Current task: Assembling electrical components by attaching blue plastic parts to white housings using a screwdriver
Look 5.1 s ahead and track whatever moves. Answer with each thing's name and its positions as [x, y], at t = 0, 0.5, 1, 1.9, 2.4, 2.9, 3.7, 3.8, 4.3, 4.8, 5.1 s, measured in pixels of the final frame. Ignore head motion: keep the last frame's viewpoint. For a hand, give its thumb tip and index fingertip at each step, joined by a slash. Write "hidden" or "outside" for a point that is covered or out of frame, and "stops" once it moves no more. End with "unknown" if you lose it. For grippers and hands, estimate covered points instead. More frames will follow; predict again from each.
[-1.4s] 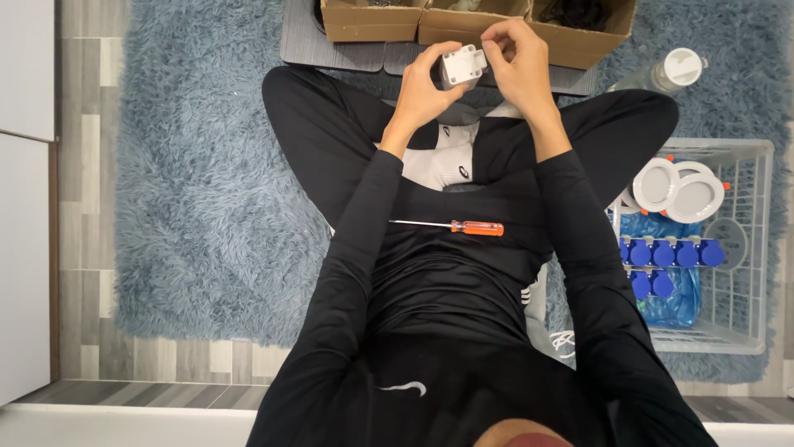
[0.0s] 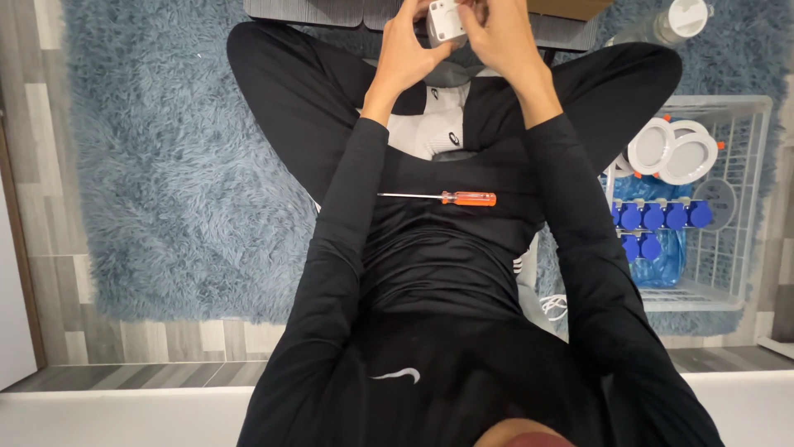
right hand: [465, 5]/[465, 5] [450, 0]/[444, 4] stops

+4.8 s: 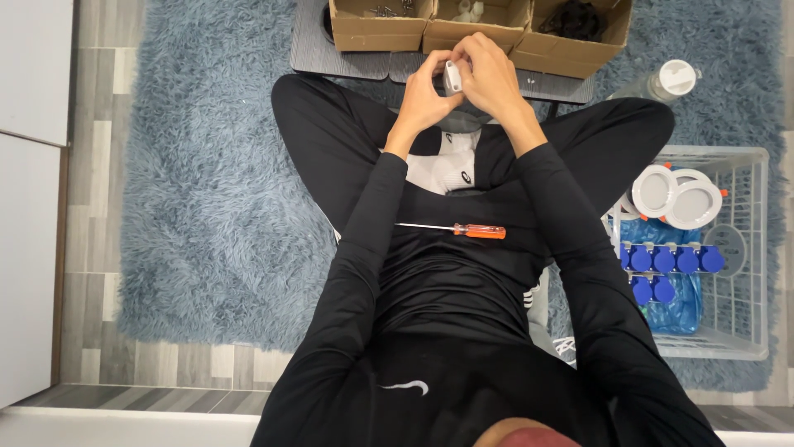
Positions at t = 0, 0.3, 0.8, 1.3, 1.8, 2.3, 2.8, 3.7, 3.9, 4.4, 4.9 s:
white square socket housing: [453, 77] [453, 77] [454, 77] [455, 76] [456, 77] [462, 75] [442, 77] [471, 91] stops
left hand: [463, 93]/[460, 61] [462, 94]/[459, 61] [462, 93]/[459, 60] [464, 93]/[460, 61] [462, 94]/[459, 62] [468, 95]/[457, 62] [444, 79]/[429, 49] [471, 107]/[460, 62] [450, 83]/[455, 65] [457, 88]/[459, 66] [463, 106]/[462, 71]
right hand: [464, 61]/[456, 62] [466, 59]/[458, 60] [464, 60]/[456, 62] [464, 58]/[457, 61] [468, 63]/[461, 62] [486, 68]/[481, 69] [491, 71]/[486, 69] [471, 93]/[473, 65] [462, 109]/[464, 73] [470, 96]/[467, 67] [475, 82]/[471, 67]

